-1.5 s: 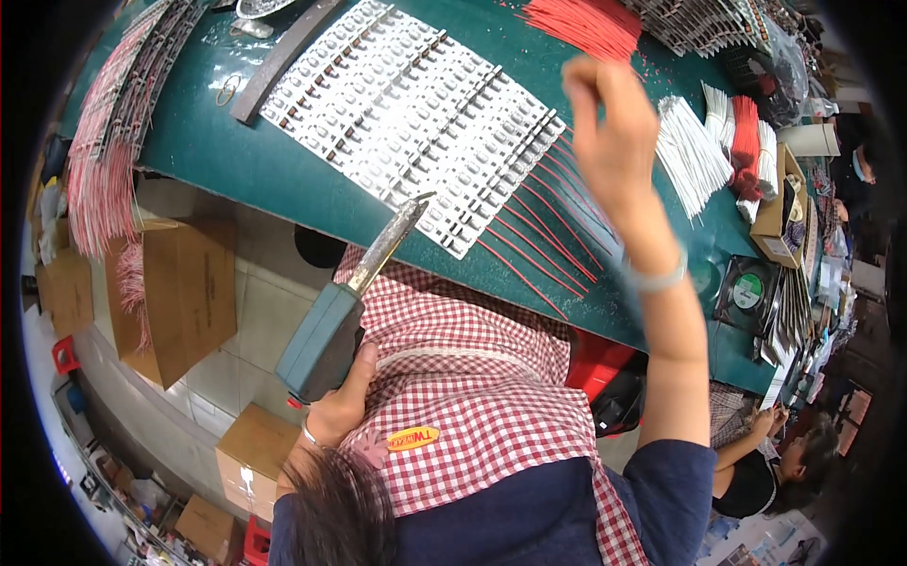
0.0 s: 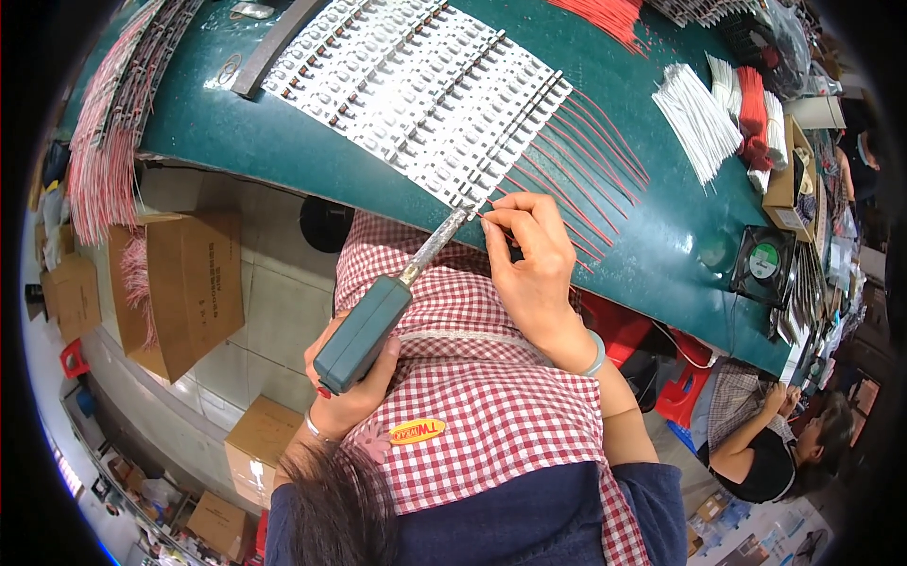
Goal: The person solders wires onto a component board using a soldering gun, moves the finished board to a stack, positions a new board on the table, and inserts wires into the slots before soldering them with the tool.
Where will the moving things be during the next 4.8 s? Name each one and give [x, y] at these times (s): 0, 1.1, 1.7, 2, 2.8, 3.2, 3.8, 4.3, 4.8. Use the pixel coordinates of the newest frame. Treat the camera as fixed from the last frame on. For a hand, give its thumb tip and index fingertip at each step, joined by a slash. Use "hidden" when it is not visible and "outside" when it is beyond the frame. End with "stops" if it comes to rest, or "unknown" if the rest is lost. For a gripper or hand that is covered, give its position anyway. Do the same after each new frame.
teal soldering gun: [374, 320] [364, 326] [340, 323] [290, 270] [319, 214] [311, 219] [288, 264] [339, 310] [367, 315]
single red wire: [478, 219] [481, 218] [480, 218] [488, 218] [521, 256] [521, 256] [521, 256] hidden hidden
small bunch of white wires: hidden hidden hidden hidden [679, 119] [699, 123] [678, 143] [540, 251] [538, 248]
left hand: [390, 347]/[382, 328] [384, 349]/[376, 334] [376, 345]/[363, 325] [327, 332]/[316, 278] [342, 280]/[341, 236] [338, 281]/[336, 235] [322, 319]/[319, 272] [372, 350]/[356, 320] [393, 350]/[382, 336]
right hand: [491, 222]/[496, 219] [493, 223]/[494, 217] [492, 222]/[494, 217] [506, 224]/[511, 217] [676, 126]/[674, 117] [683, 123]/[679, 116] [636, 153]/[626, 141] [508, 249]/[496, 226] [503, 251]/[493, 222]

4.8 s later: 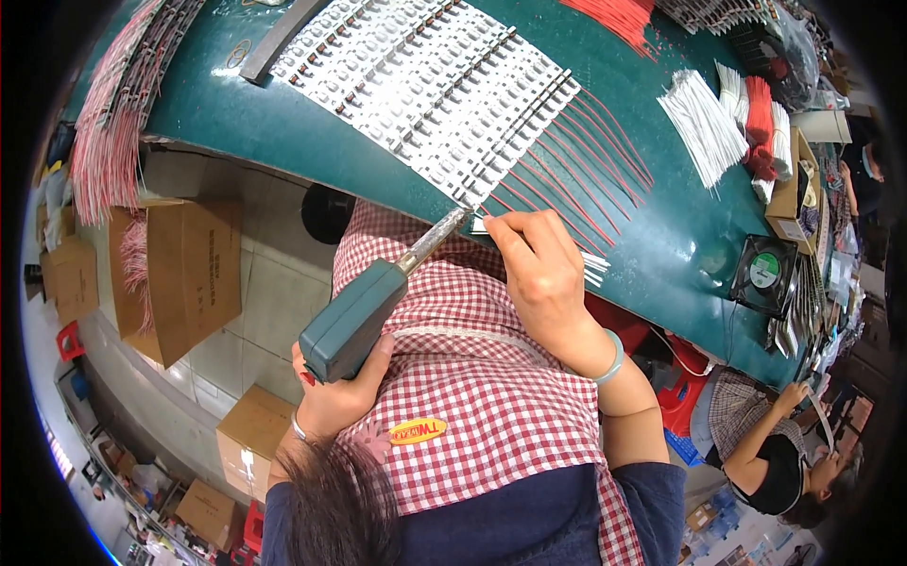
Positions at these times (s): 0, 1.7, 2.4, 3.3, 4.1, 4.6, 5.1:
teal soldering gun: [364, 307] [357, 317] [372, 308] [366, 311] [386, 302] [373, 303] [389, 292]
small bunch of white wires: [541, 246] hidden [546, 236] [548, 237] [553, 230] [553, 229] [558, 223]
left hand: [389, 344]/[379, 330] [381, 347]/[371, 325] [390, 338]/[383, 321] [387, 339]/[377, 319] [393, 331]/[390, 313] [390, 332]/[387, 313] [396, 324]/[395, 301]

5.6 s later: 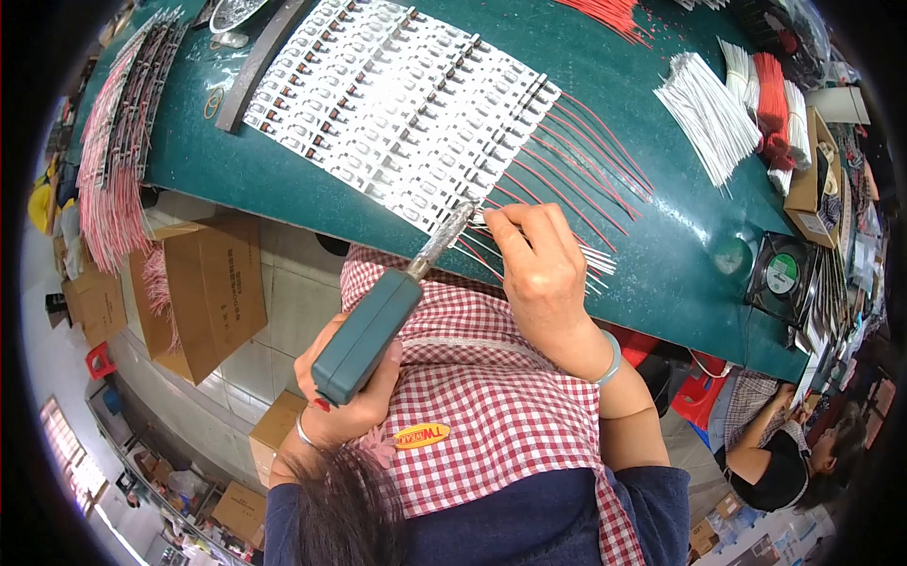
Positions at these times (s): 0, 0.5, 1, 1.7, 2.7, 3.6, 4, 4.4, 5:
teal soldering gun: [377, 323] [368, 318] [378, 317] [376, 317] [373, 309] [369, 309] [385, 309] [317, 291] [382, 293]
small bunch of white wires: [544, 242] [547, 237] [546, 236] [545, 237] [548, 232] [548, 236] [547, 238] [553, 230] [562, 218]
left hand: [391, 353]/[384, 335] [386, 349]/[379, 328] [385, 346]/[380, 325] [385, 345]/[379, 324] [387, 340]/[380, 317] [384, 341]/[378, 315] [388, 340]/[383, 318] [365, 343]/[341, 290] [404, 340]/[396, 317]
right hand: [505, 244]/[497, 212] [509, 240]/[504, 204] [508, 239]/[499, 203] [504, 239]/[497, 205] [511, 232]/[506, 195] stops

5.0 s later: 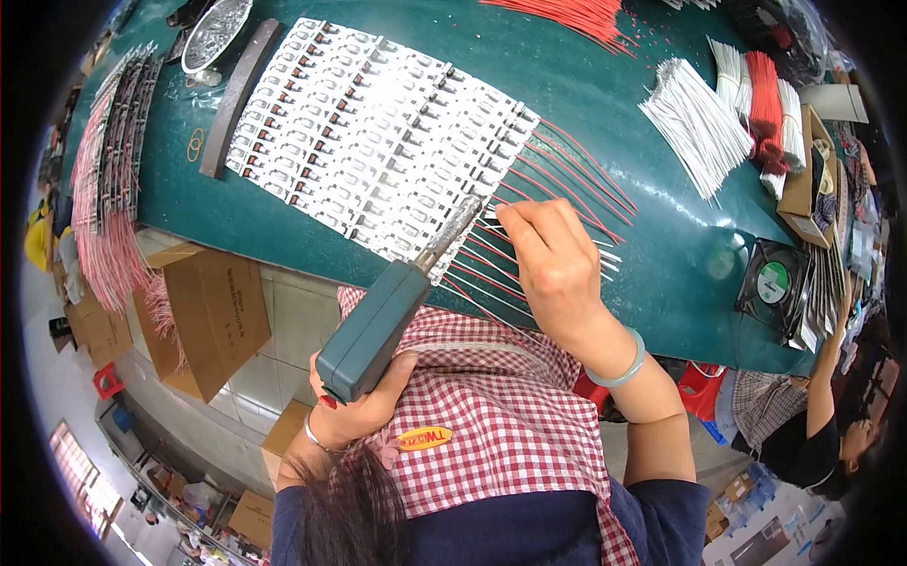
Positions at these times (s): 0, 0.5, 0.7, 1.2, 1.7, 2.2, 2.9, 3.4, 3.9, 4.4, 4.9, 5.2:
teal soldering gun: [384, 317] [398, 322] [402, 322] [385, 323] [399, 313] [396, 313] [402, 304] [409, 301] [391, 307] [406, 296] [410, 290] [393, 300]
small bunch of white wires: [553, 238] [550, 237] [550, 236] [549, 234] [557, 222] [558, 219] [561, 215] [561, 217] [560, 216] [567, 206] stops
left hand: [408, 360]/[399, 338] [408, 357]/[403, 338] [409, 356]/[403, 337] [410, 359]/[401, 341] [415, 351]/[408, 323] [416, 351]/[409, 329] [420, 345]/[415, 322] [423, 343]/[419, 322] [417, 342]/[408, 317] [425, 334]/[420, 308] [424, 330]/[420, 308] [419, 333]/[413, 307]

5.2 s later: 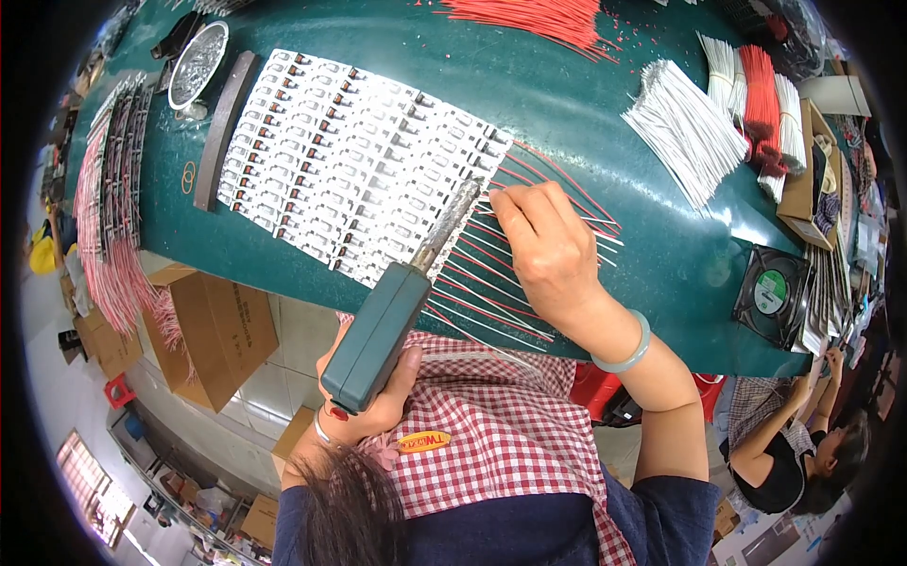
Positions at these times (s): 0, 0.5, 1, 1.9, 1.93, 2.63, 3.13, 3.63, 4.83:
teal soldering gun: [384, 323] [398, 305] [404, 302] [393, 300] [393, 300] [400, 294] [392, 293] [409, 277] [339, 263]
small bunch of white wires: [550, 224] [556, 212] [555, 215] [559, 205] [559, 205] [560, 205] [565, 197] [565, 191] [505, 134]
left hand: [410, 353]/[403, 329] [416, 346]/[413, 326] [420, 344]/[416, 320] [419, 339]/[411, 318] [420, 338]/[413, 318] [422, 332]/[418, 313] [421, 335]/[416, 318] [428, 321]/[427, 307] [370, 304]/[353, 262]
right hand: [511, 225]/[505, 195] [519, 215]/[511, 184] [517, 215]/[510, 184] [523, 211]/[516, 177] [524, 210]/[517, 176] [523, 206]/[517, 176] [528, 201]/[524, 167] [529, 195]/[525, 161] [469, 163]/[456, 131]

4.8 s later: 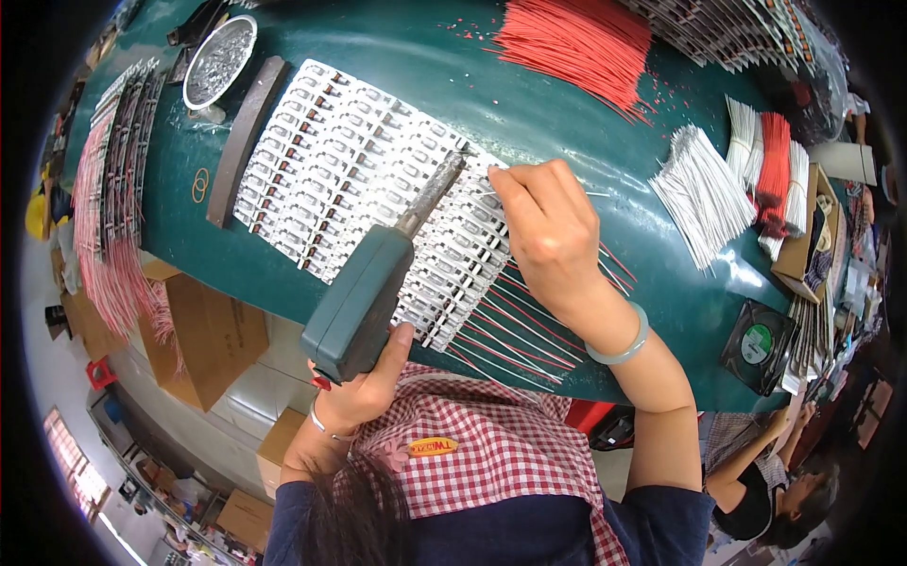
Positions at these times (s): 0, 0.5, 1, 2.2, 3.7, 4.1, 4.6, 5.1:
teal soldering gun: [367, 290] [377, 288] [385, 283] [371, 301] [160, 220] [197, 249] [214, 271] [224, 290]
small bunch of white wires: [547, 184] [537, 181] [537, 182] [537, 227] [695, 212] [694, 217] [709, 216] [720, 225]
left hand: [398, 332]/[381, 290] [404, 330]/[395, 310] [406, 325]/[397, 304] [397, 342]/[387, 317] [192, 232]/[181, 212] [246, 265]/[230, 237] [260, 284]/[241, 257] [273, 307]/[251, 281]
right hand: [508, 206]/[502, 174] [501, 202]/[494, 170] [498, 204]/[492, 172] [495, 204]/[484, 183] [659, 212]/[675, 187] [682, 205]/[686, 199] [694, 204]/[698, 194] [722, 215]/[716, 212]

